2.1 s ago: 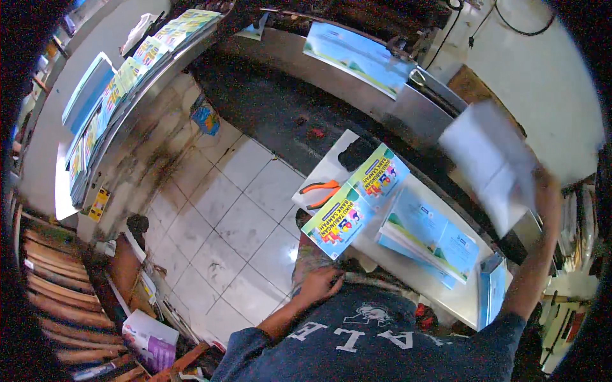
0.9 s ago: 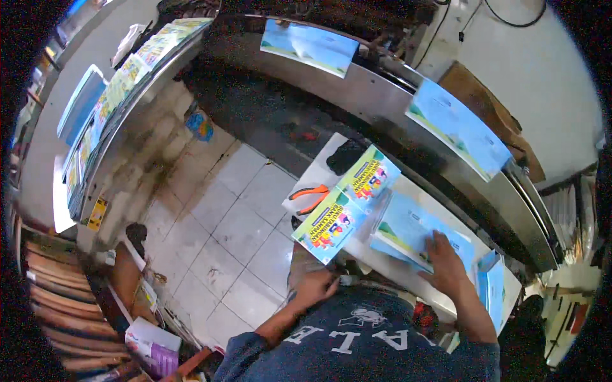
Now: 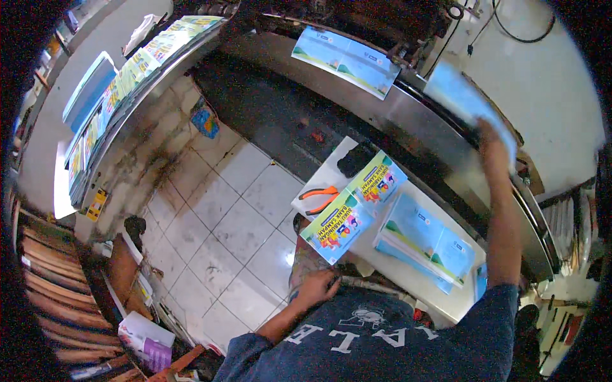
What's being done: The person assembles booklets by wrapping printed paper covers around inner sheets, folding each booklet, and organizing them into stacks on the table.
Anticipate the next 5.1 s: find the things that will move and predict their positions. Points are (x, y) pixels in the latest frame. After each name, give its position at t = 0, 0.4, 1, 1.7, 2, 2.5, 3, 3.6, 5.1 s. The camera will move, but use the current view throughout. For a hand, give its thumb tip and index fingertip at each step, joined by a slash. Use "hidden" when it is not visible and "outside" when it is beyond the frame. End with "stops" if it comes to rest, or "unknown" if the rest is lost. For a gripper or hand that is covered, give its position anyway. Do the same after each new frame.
blue booklet: (471, 107) (346, 62) (346, 62) (346, 62) (346, 62) (346, 62) (346, 62) hidden hidden
blue booklet: (428, 237) (428, 237) (447, 229) (455, 129) (464, 132) (473, 147) stops
right hand: (488, 142)/(482, 123) (428, 268)/(437, 233) (483, 231)/(484, 219) (473, 157)/(463, 137) (511, 140)/(506, 123) (456, 174)/(456, 161) (427, 278)/(437, 241) (428, 287)/(439, 251) (437, 285)/(438, 274)

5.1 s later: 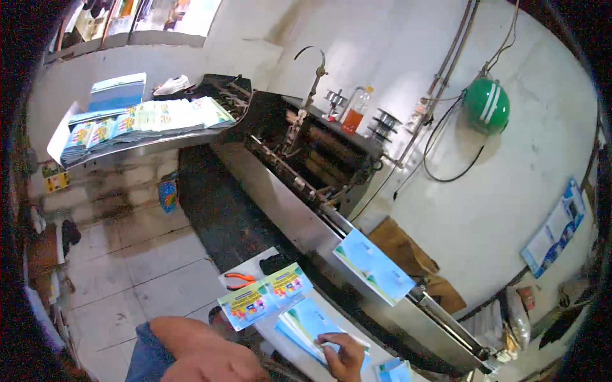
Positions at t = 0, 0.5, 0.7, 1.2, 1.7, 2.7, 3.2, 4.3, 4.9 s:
blue booklet: (374, 266) (374, 266) (374, 266) (371, 263) (344, 240) (372, 266) stops
left hand: outside (214, 333)/(210, 328) (232, 342)/(215, 321) (231, 338)/(222, 320) (225, 330)/(218, 316) (242, 328)/(220, 310) (232, 325)/(226, 309) (118, 355)/(114, 359) (119, 331)/(126, 346)
right hand: (322, 346)/(323, 337) (307, 374)/(309, 361) (351, 337)/(357, 322) (373, 254)/(379, 251) (334, 231)/(347, 221) (277, 369)/(278, 351) (263, 354)/(259, 342) (171, 188)/(169, 172) (112, 119)/(114, 103)

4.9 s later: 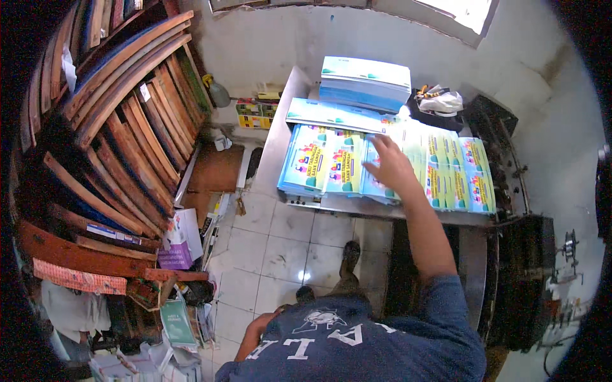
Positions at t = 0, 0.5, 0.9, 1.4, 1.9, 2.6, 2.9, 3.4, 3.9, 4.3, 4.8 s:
blue and yellow booklet: (337, 116) (337, 103) (368, 72) (379, 109) (375, 119) (384, 122) (416, 160) (461, 295) (448, 363) (422, 365) (421, 368)
left hand: (281, 313)/(277, 317) (262, 253)/(257, 251) (326, 133)/(325, 129) (354, 117)/(364, 122) (353, 112)/(362, 117) (361, 116)/(363, 119) (401, 161)/(410, 173) (436, 320)/(445, 294) (450, 340)/(444, 342) (435, 348)/(429, 348) (416, 362)/(414, 359)
right hand: (368, 166)/(372, 139) (349, 115)/(345, 108) (388, 94)/(381, 79) (391, 131)/(381, 116) (388, 137)/(375, 125) (398, 146)/(395, 132) (423, 190)/(419, 183) (443, 324)/(452, 313) outside outside/(418, 379) outside

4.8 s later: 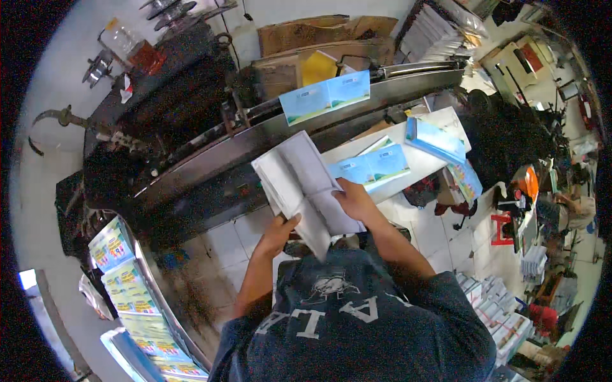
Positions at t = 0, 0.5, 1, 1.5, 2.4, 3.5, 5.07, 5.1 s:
blue and yellow booklet: (306, 196) (370, 164) (356, 177) hidden hidden hidden hidden hidden
bundle of blue and yellow booklets: (186, 337) (186, 337) (186, 337) (186, 337) (186, 336) (189, 349) (191, 360) (190, 361)
left hand: (299, 216)/(299, 209) (318, 237)/(312, 223) outside (187, 381)/(172, 378) (211, 377)/outside (184, 379)/(174, 365) (185, 374)/(187, 373) (184, 373)/(186, 373)
right hand: (336, 194)/(337, 182) (381, 180)/(377, 170) (345, 160)/(341, 144) (191, 302)/(176, 298) (186, 351)/(180, 357) (168, 357)/(155, 351) (173, 357)/(164, 357) (174, 358)/(165, 359)

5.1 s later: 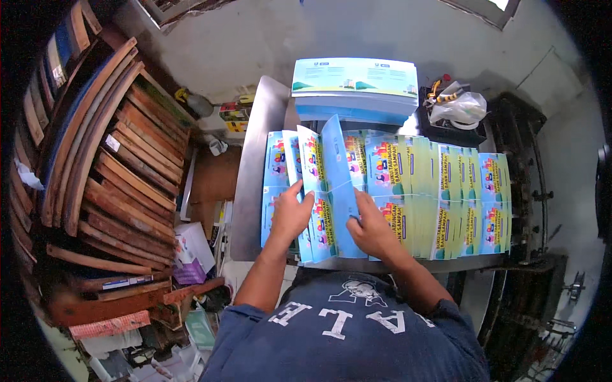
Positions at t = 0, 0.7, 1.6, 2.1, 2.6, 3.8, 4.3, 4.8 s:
bundle of blue and yellow booklets: (318, 193) (295, 196) (285, 189) (285, 189) (285, 189) (290, 193) (288, 169) (288, 169)
bundle of blue and yellow booklets: hidden (348, 185) (361, 180) (358, 185) (357, 182) (358, 186) (361, 174) (326, 193)
left hand: (312, 193)/(305, 182) (292, 197)/(289, 189) (367, 177)/(360, 171) (359, 186)/(340, 162) (391, 199)/(382, 176) (268, 177)/(256, 164) (347, 171)/(345, 169) (315, 183)/(299, 161)
right hand: (355, 219)/(354, 189) (333, 203)/(351, 170) (375, 185)/(392, 158) (386, 255)/(392, 217) (411, 255)/(410, 240) (365, 214)/(384, 180) (350, 179)/(370, 149) (385, 192)/(405, 163)

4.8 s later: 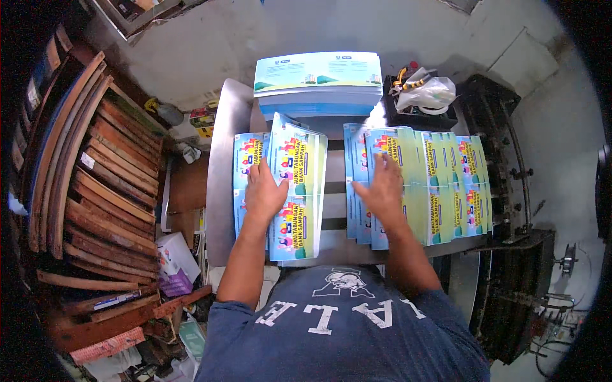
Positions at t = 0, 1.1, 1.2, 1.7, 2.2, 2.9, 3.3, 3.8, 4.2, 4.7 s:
bundle of blue and yellow booklets: (296, 191) (338, 201) (338, 201) (338, 201) (338, 201) (338, 201) hidden hidden hidden hidden
blue and yellow booklet: hidden (337, 232) (351, 249) (358, 280) (368, 283) (377, 284) (400, 331) (414, 357) outside outside
left hand: (285, 183)/(267, 162) (335, 198)/(335, 191) (344, 222)/(345, 215) (350, 260)/(351, 251) (358, 266)/(359, 257) (372, 262)/(371, 258) (396, 293)/(390, 290) (427, 340)/(428, 335) (400, 367)/(407, 363) (383, 325)/(387, 315)
right hand: (356, 185)/(374, 153) (436, 173)/(421, 159) (416, 211)/(397, 201) (400, 270)/(387, 266) (407, 275)/(395, 268) (393, 263)/(393, 248) (425, 295)/(433, 291) (386, 364)/(396, 352) outside outside

